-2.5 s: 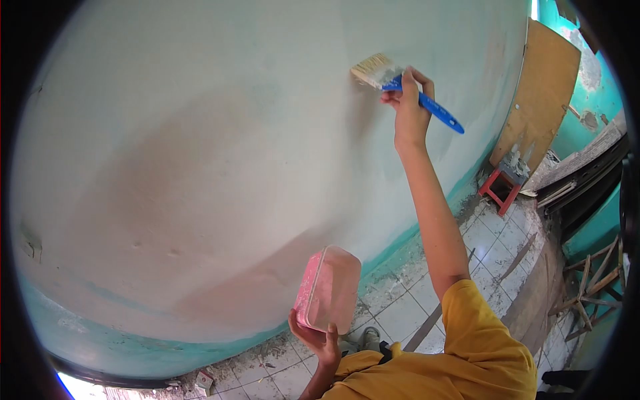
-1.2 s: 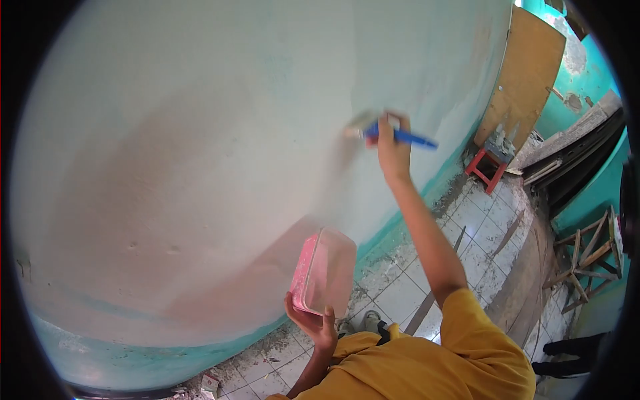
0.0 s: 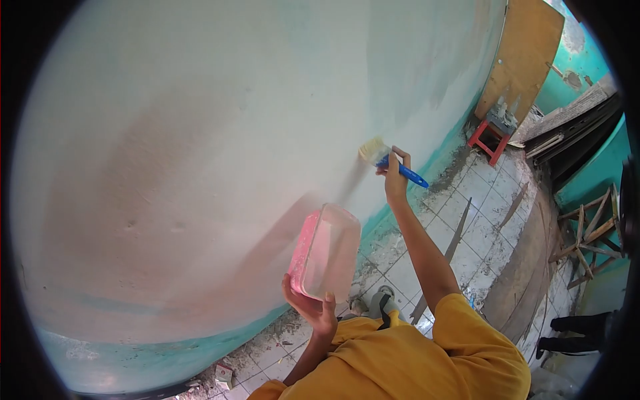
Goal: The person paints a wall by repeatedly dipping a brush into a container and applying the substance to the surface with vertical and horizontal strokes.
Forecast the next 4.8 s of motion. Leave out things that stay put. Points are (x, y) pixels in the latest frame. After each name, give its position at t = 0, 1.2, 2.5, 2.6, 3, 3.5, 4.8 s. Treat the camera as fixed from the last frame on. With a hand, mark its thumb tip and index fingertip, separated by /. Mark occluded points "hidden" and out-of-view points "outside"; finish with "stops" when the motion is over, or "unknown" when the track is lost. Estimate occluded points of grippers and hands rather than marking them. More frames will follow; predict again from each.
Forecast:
blue-handled paintbrush: (389, 163) (426, 217) (392, 16) (391, 87) outside (396, 83) (424, 153)
pink plastic container: (325, 254) (332, 241) (382, 217) (380, 218) (370, 219) (354, 223) (349, 209)
left hand: (332, 292)/(284, 275) (337, 282)/(288, 263) (402, 250)/(347, 254) (400, 251)/(344, 256) (389, 256)/(333, 258) (371, 262)/(316, 260) (373, 249)/(311, 245)
right hand: (394, 150)/(394, 147) (422, 214)/(432, 189) (392, 19)/outside (392, 88)/(378, 72) outside (395, 83)/(382, 73) (403, 148)/(397, 131)

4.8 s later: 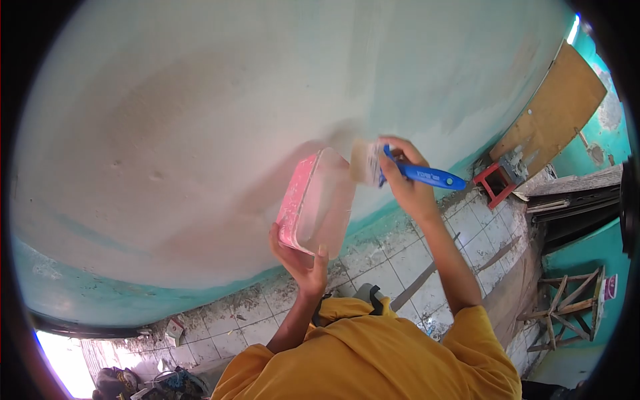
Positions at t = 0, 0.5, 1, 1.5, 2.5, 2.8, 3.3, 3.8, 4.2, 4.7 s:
blue-handled paintbrush: (402, 170) (396, 201) (457, 71) (406, 73) (402, 70) (418, 60) (400, 114) (399, 59) (410, 63) (407, 115)
pink plastic container: (315, 203) (330, 204) (332, 197) (331, 194) (329, 201) (330, 200) (329, 199) (328, 201) stops
left hand: (326, 247)/(271, 225) (339, 249)/(284, 226) (333, 241)/(281, 221) (336, 235)/(287, 223) (335, 240)/(285, 228) (335, 239)/(285, 228) (334, 238)/(285, 227) (333, 239)/(284, 231) (331, 241)/(282, 231) (330, 244)/(280, 234)
right hand: (382, 159)/(382, 141) (383, 189)/(382, 181) (441, 61)/(444, 39) (400, 73)/(390, 56) (403, 72)/(394, 49) (410, 63)/(396, 43) (399, 112)/(384, 96) (400, 58)/(385, 34) (408, 63)/(393, 45) (403, 113)/(392, 99)

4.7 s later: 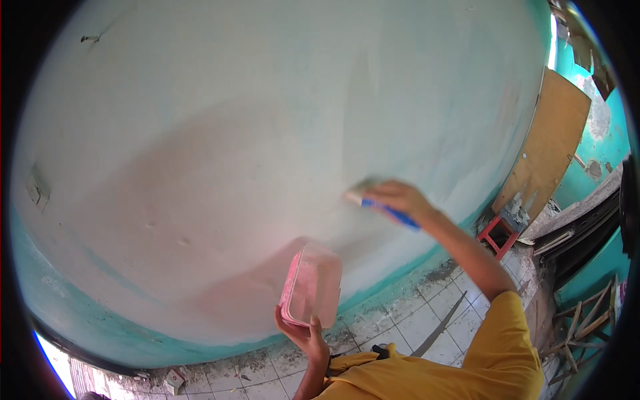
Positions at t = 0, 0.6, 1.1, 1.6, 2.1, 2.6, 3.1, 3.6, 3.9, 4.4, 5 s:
blue-handled paintbrush: (380, 207) (381, 200) (370, 130) (384, 128) (389, 245) (347, 286) (379, 274) (358, 247) (365, 207) (362, 247) (360, 250)
pink plastic container: (312, 285) (315, 284) (313, 283) (311, 286) (310, 286) (309, 288) (308, 288) (301, 291) (284, 287) (276, 290) (284, 292)
left hand: (315, 317)/(276, 307) (317, 317)/(278, 306) (316, 315)/(278, 305) (313, 317)/(275, 306) (315, 318)/(273, 305) (320, 326)/(276, 305) (318, 320)/(274, 308) (306, 321)/(266, 310) (284, 319)/(247, 299) (267, 319)/(243, 292) (275, 319)/(249, 293)
right hand: (377, 205)/(366, 195) (378, 200)/(363, 190) (370, 131)/(356, 111) (379, 129)/(369, 112) (375, 240)/(377, 224) (334, 277)/(338, 272) (376, 262)/(376, 259) (360, 240)/(362, 233) (365, 194)/(368, 189) (368, 237)/(367, 236) (363, 238)/(364, 236)

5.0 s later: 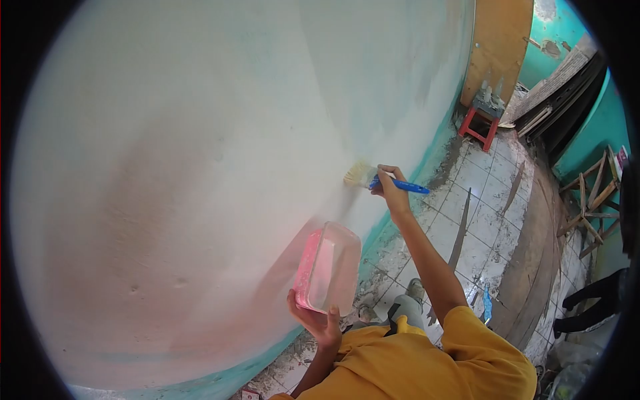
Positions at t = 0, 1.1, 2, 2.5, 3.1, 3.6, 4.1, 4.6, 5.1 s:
blue-handled paintbrush: (382, 181) (381, 159) (383, 187) (387, 188) (387, 175) (382, 111) (401, 217) (377, 266) (427, 235)
pink plastic container: (328, 269) (329, 270) (328, 273) (332, 266) (337, 258) (326, 272) (316, 276) (323, 279) (328, 281)
right hand: (380, 165)/(379, 163) (381, 146)/(378, 140) (379, 176)/(378, 173) (388, 173)/(386, 168) (386, 167)/(384, 161) (384, 94)/(378, 85) (399, 200)/(394, 193) (369, 256)/(369, 250) (426, 223)/(422, 214)

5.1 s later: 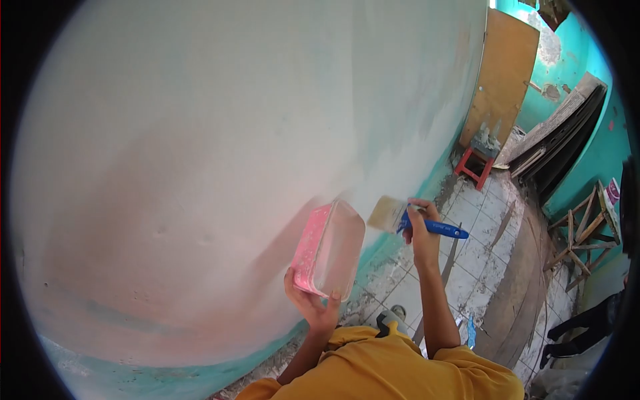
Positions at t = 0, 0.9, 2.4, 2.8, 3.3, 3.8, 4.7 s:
blue-handled paintbrush: (413, 221) (378, 45) outside (353, 24) outside outside (353, 101)
pink plastic container: (329, 250) (354, 226) (348, 214) (351, 213) (351, 214) (348, 218) (334, 231)
left hand: (341, 290)/(287, 272) (379, 266)/(314, 265) (381, 247)/(312, 260) (385, 246)/(315, 258) (386, 245)/(317, 260) (382, 249)/(316, 265) (358, 260)/(305, 267)
right hand: (412, 210)/(409, 204) (375, 44)/(365, 32) outside (348, 20)/(329, 12) outside unknown

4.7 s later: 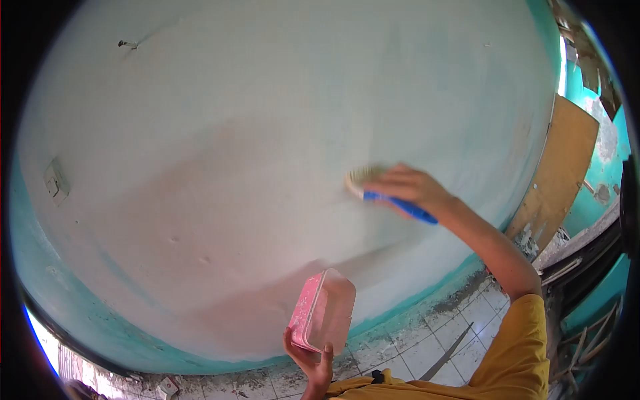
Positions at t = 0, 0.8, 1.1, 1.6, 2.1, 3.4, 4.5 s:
blue-handled paintbrush: (384, 198) (382, 256) (404, 172) (383, 275) (375, 319) (428, 172) (388, 235)
right hand: (384, 197)/(369, 186) (377, 255)/(368, 244) (392, 179)/(388, 166) (377, 275)/(375, 262) (367, 313)/(370, 300) (418, 173)/(423, 153) (387, 231)/(372, 219)

